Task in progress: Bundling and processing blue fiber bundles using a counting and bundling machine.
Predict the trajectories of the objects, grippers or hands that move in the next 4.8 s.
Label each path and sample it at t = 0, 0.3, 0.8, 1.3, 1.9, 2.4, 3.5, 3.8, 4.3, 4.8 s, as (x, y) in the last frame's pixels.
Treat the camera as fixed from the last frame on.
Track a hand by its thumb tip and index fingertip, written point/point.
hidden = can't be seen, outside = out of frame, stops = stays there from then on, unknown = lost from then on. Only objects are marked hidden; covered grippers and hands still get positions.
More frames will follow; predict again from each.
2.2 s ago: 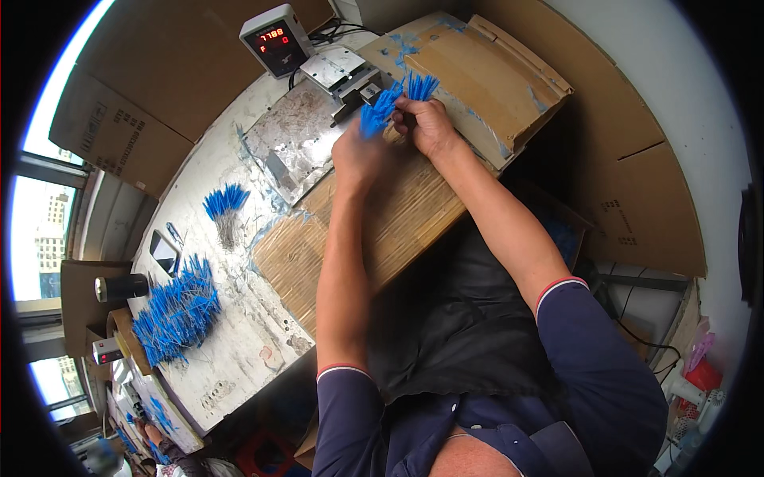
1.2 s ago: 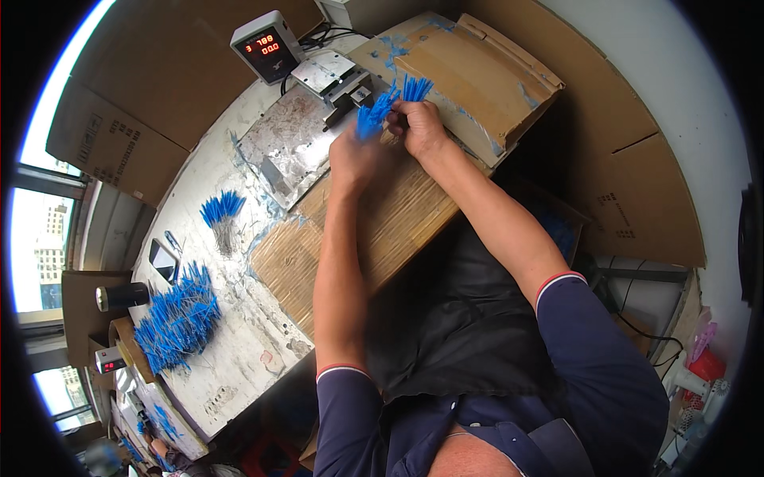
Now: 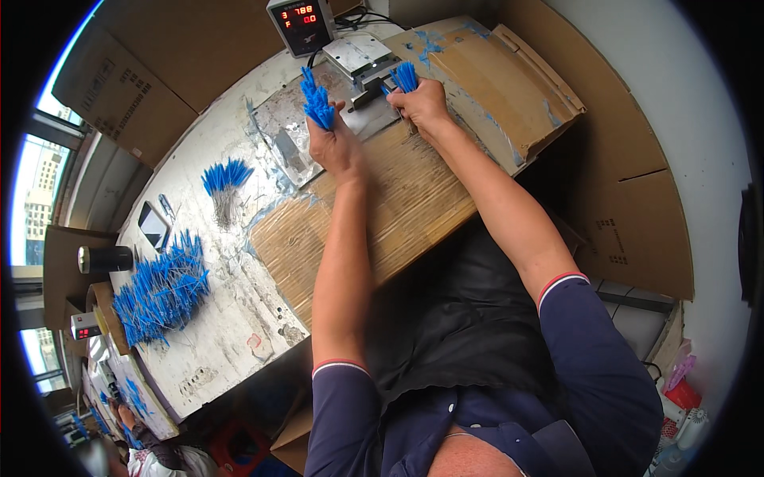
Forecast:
large bundle of blue-tipped fibers: (319, 107) (355, 100) (364, 98) (355, 96) (342, 94) (341, 95) (351, 95) (341, 96) (351, 96) (353, 95)
small bundle of blue-tipped fibers: (405, 85) (406, 85) (419, 91) (421, 95) (406, 86) (415, 82) (415, 90) (409, 83) (410, 91) (408, 93)
left hand: (329, 103)/(332, 104) (350, 114)/(346, 104) (358, 117)/(355, 107) (352, 118)/(350, 111) (346, 115)/(341, 110) (343, 112)/(333, 102) (350, 120)/(346, 114) (345, 114)/(338, 113) (349, 114)/(341, 111) (354, 113)/(345, 110)
right hand: (387, 101)/(395, 96) (389, 96)/(395, 96) (399, 99)/(403, 100) (402, 103)/(407, 101) (391, 104)/(401, 99) (393, 94)/(399, 97) (393, 106)/(405, 100) (389, 100)/(400, 93) (399, 103)/(398, 99) (403, 107)/(403, 107)

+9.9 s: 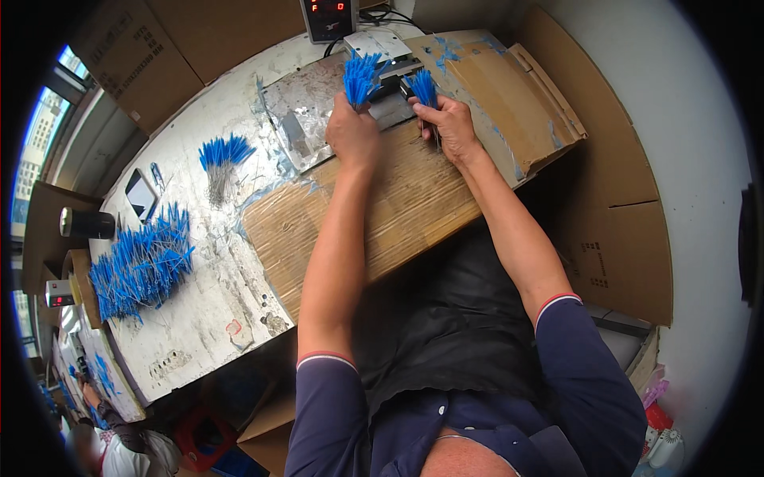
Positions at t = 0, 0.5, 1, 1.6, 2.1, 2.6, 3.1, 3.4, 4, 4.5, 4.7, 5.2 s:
large bundle of blue-tipped fibers: (359, 85) (360, 84) (359, 85) (370, 85) (374, 87) (361, 84) (364, 84) (362, 84) (367, 83) (375, 87) (380, 88) (355, 85)
right hand: (414, 107)/(417, 109) (420, 102)/(423, 101) (413, 100)/(417, 100) (414, 98)/(416, 97) (417, 105)/(423, 103) (409, 109)/(416, 107) (411, 104)/(418, 109) (411, 102)/(419, 108) (409, 101)/(414, 102) (411, 108)/(419, 104) (408, 104)/(418, 102) (402, 98)/(412, 99)

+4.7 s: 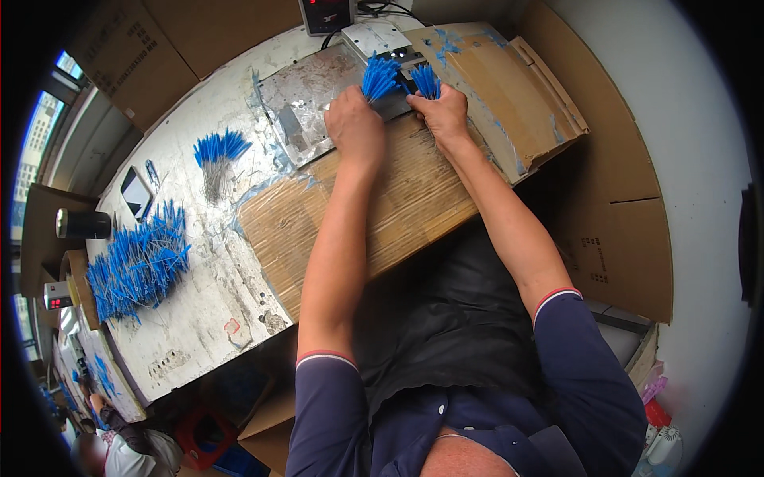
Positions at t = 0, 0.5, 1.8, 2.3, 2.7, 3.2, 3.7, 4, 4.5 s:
large bundle of blue-tipped fibers: (378, 81) (353, 77) (365, 79) (356, 77) (357, 78) (372, 79) (380, 82) (357, 77) (357, 77)
left hand: (363, 102)/(362, 96) (348, 105)/(344, 98) (359, 102)/(355, 96) (354, 96)/(346, 93) (351, 95)/(344, 92) (364, 99)/(356, 94) (364, 104)/(361, 93) (353, 100)/(346, 97) (354, 92)/(345, 91)

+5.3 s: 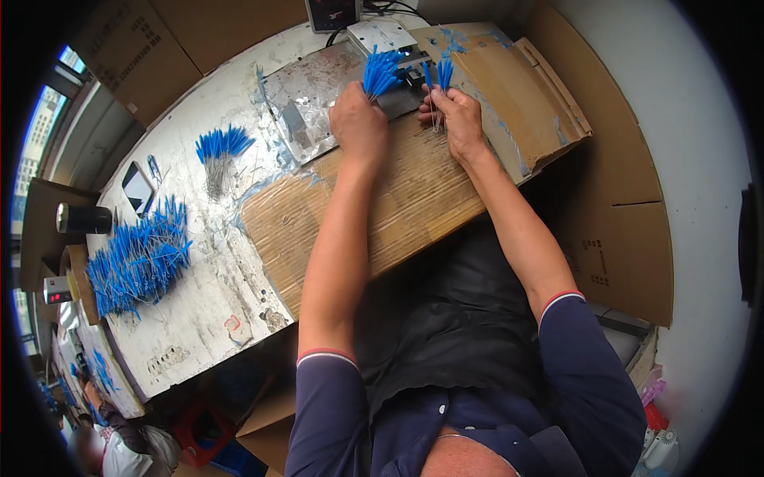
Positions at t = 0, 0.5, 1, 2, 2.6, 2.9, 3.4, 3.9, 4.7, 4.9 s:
large bundle of blue-tipped fibers: (378, 76) (380, 77) (360, 71) (353, 74) (378, 75) (383, 78) (355, 73) (371, 74) (378, 76) (361, 73)
small bundle of blue-tipped fibers: (442, 81) (443, 84) (460, 84) (427, 79) (436, 84) stops
left hand: (370, 97)/(362, 91) (370, 100)/(364, 90) (361, 98)/(353, 89) (356, 96)/(348, 89) (371, 97)/(360, 89) (371, 98)/(364, 90) (352, 97)/(344, 93) (365, 95)/(356, 89) (365, 101)/(362, 95) (357, 102)/(353, 95)
right hand: (434, 90)/(426, 91) (430, 91)/(429, 95) (451, 88)/(450, 92) (417, 94)/(420, 97) (424, 90)/(427, 95) (418, 98)/(424, 99) (413, 91)/(421, 92) (422, 82)/(423, 87) (420, 98)/(423, 98) (416, 96)/(424, 95)

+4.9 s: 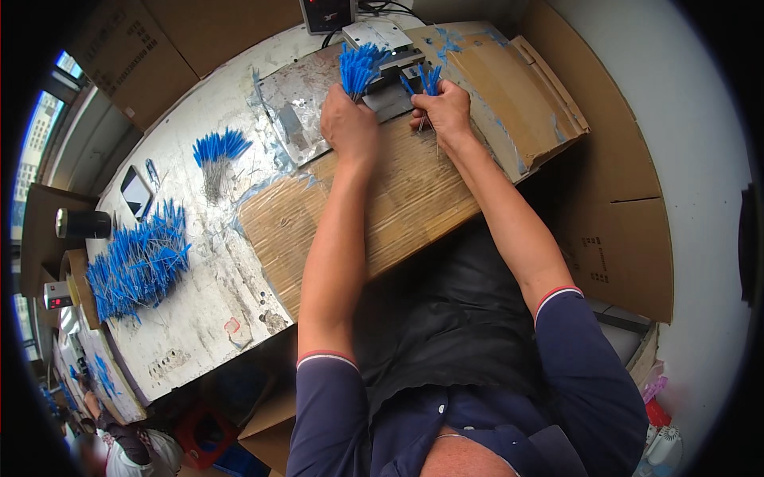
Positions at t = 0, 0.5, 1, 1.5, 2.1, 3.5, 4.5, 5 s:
large bundle of blue-tipped fibers: (357, 74) (356, 75) (374, 76) (375, 76) (357, 74) (356, 72) (357, 73) (375, 75)
right hand: (412, 96)/(420, 94) (407, 85)/(416, 86) (425, 77)/(426, 80) (417, 93)/(425, 91) (404, 88)/(414, 87) (423, 90)/(423, 90) (412, 82)/(413, 88) (409, 90)/(408, 89)

